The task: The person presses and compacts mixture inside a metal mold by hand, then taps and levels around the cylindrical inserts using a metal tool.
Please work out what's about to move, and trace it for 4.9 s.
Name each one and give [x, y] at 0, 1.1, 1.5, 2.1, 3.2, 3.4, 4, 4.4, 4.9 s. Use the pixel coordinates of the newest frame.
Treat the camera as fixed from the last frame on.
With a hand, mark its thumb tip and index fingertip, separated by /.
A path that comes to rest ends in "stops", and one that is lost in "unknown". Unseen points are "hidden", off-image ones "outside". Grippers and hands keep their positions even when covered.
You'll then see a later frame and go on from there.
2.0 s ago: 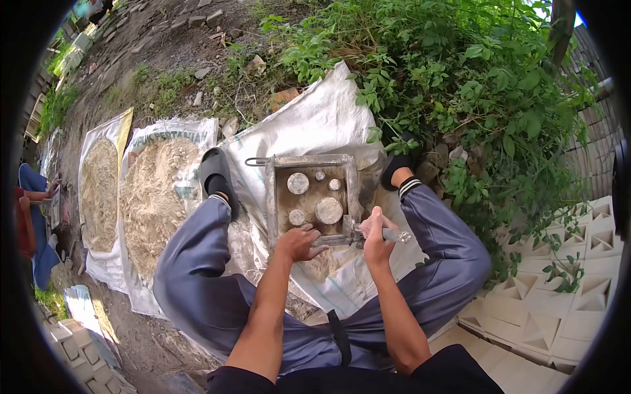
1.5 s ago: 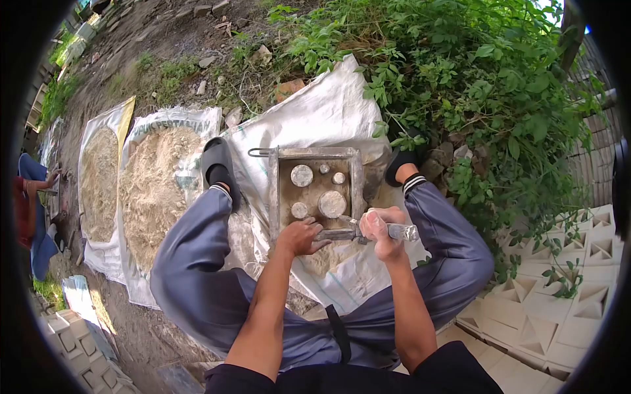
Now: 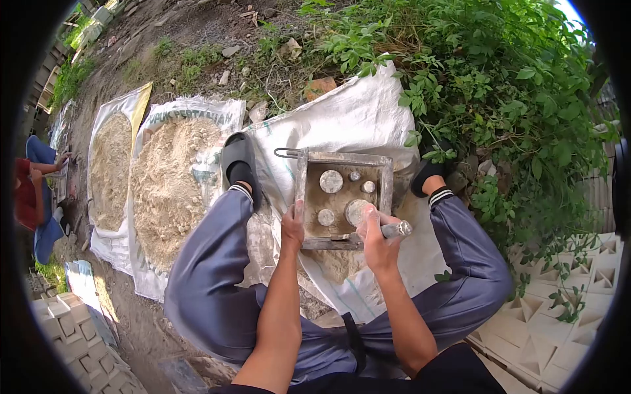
metal hammer-like tamping tool: [379, 232] [334, 219] [358, 239] [381, 258] [405, 259] [398, 253] [373, 261] [345, 250] [342, 255]
right hand: [370, 206]/[365, 233] [318, 196]/[318, 221] [347, 213]/[340, 238] [375, 234]/[370, 259] [398, 233]/[395, 258] [398, 231]/[393, 256] [359, 231]/[357, 257] [335, 222]/[334, 249] [335, 228]/[333, 252]

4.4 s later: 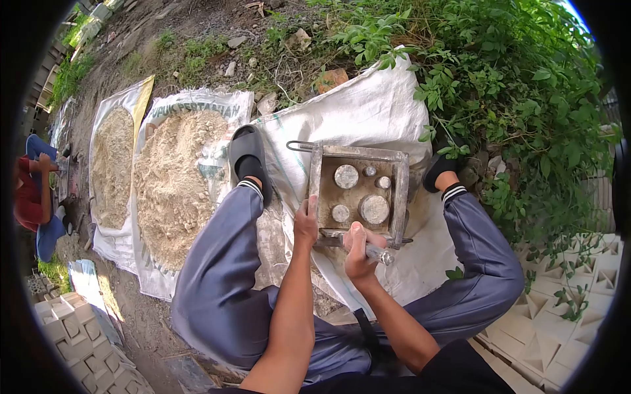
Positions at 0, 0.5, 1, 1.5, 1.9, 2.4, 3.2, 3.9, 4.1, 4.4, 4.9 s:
metal hammer-like tamping tool: [367, 249] [363, 255] [399, 258] [427, 257] [423, 258] [408, 256] [372, 258] [404, 265] [402, 254] [430, 260] [430, 257]
right hand: [357, 221]/[355, 248] [357, 227]/[354, 251] [398, 236]/[393, 260] [422, 231]/[417, 254] [414, 233]/[411, 255] [398, 233]/[397, 256] [360, 230]/[356, 255] [396, 239]/[390, 264] [399, 233]/[396, 258] [421, 235]/[416, 258] [420, 231]/[416, 255]

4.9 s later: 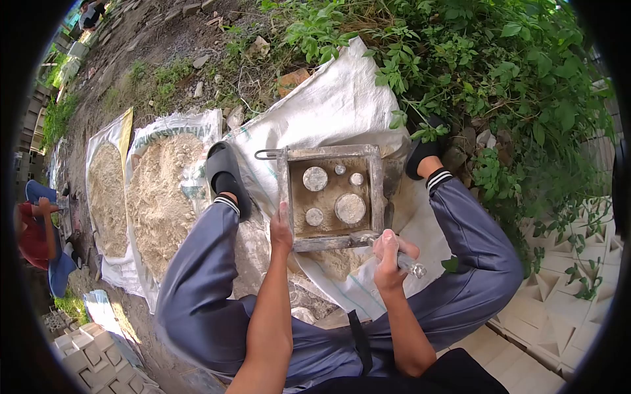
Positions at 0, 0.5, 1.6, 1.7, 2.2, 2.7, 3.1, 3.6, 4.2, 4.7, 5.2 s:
metal hammer-like tamping tool: [399, 258] [366, 262] [327, 266] [330, 262] [359, 263] [389, 257] [390, 264] [367, 264] [322, 261] [349, 270] [385, 258]
right hand: [384, 231]/[384, 257] [347, 238]/[352, 263] [317, 240]/[319, 265] [316, 241]/[323, 265] [351, 243]/[354, 267] [384, 236]/[383, 259] [376, 241]/[377, 262] [343, 236]/[346, 259] [313, 241]/[318, 264] [337, 247]/[342, 268] [380, 237]/[379, 260]

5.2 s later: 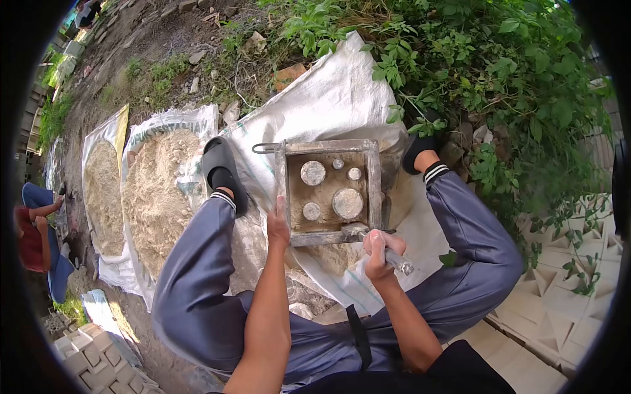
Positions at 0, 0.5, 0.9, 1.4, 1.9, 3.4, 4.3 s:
metal hammer-like tamping tool: [384, 252] [383, 255] [368, 259] [337, 250] [318, 265] [398, 253] [434, 228]
left hand: [281, 198]/[285, 200] [278, 199]/[284, 199] [278, 197]/[285, 197] [279, 197]/[288, 205] [280, 198]/[288, 203] [279, 195]/[287, 199] [297, 199]/[289, 181]
right hand: [378, 230]/[378, 254] [375, 236]/[376, 254] [347, 236]/[351, 256] [319, 228]/[325, 252] [305, 243]/[312, 261] [384, 231]/[385, 252] [419, 207]/[413, 238]

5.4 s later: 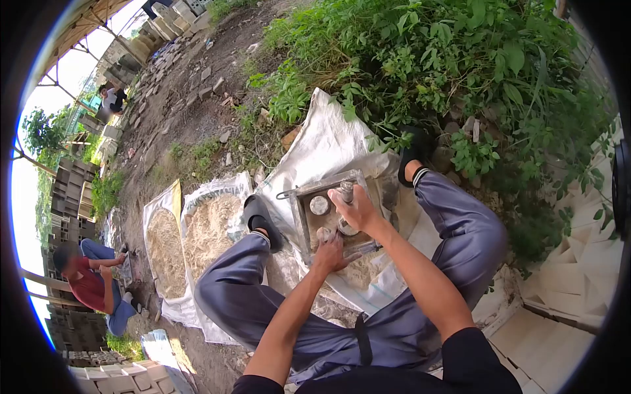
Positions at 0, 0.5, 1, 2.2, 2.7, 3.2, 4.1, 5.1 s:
metal hammer-like tamping tool: [346, 205] [349, 200] [347, 199] [350, 197] [349, 194] [347, 195] [364, 194] [361, 226]
left hand: [360, 255]/[339, 229] [341, 243]/[319, 219] [341, 265]/[318, 243] [371, 252]/[366, 231] [358, 254]/[340, 234] [365, 250]/[349, 238] [357, 247]/[355, 234] [298, 225]/[304, 231]
right hand: [330, 197]/[342, 205] [331, 192]/[337, 202] [329, 194]/[335, 201] [333, 187]/[342, 202] [333, 185]/[342, 201] [329, 187]/[337, 200] [342, 178]/[355, 199] [350, 209]/[354, 229]

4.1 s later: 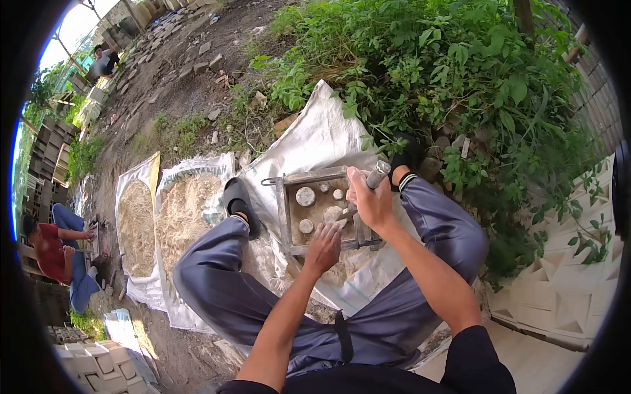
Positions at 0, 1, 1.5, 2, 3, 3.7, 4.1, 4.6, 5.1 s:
metal hammer-like tamping tool: [367, 189] [355, 221] [355, 225] [336, 235] [293, 235] [310, 238] [338, 241] [357, 236] [340, 232]
left hand: [341, 242]/[340, 229] [282, 214]/[286, 220] [282, 214]/[286, 220] [281, 213]/[287, 218] [280, 213]/[289, 220] [280, 213]/[287, 219] [286, 214]/[283, 219] stops
right hand: [348, 170]/[358, 193] [345, 203]/[347, 223] [344, 207]/[344, 228] [323, 217]/[327, 235] [284, 219]/[288, 237] [303, 223]/[308, 243] [326, 221]/[329, 241] [348, 217]/[352, 237] [334, 216]/[339, 235]

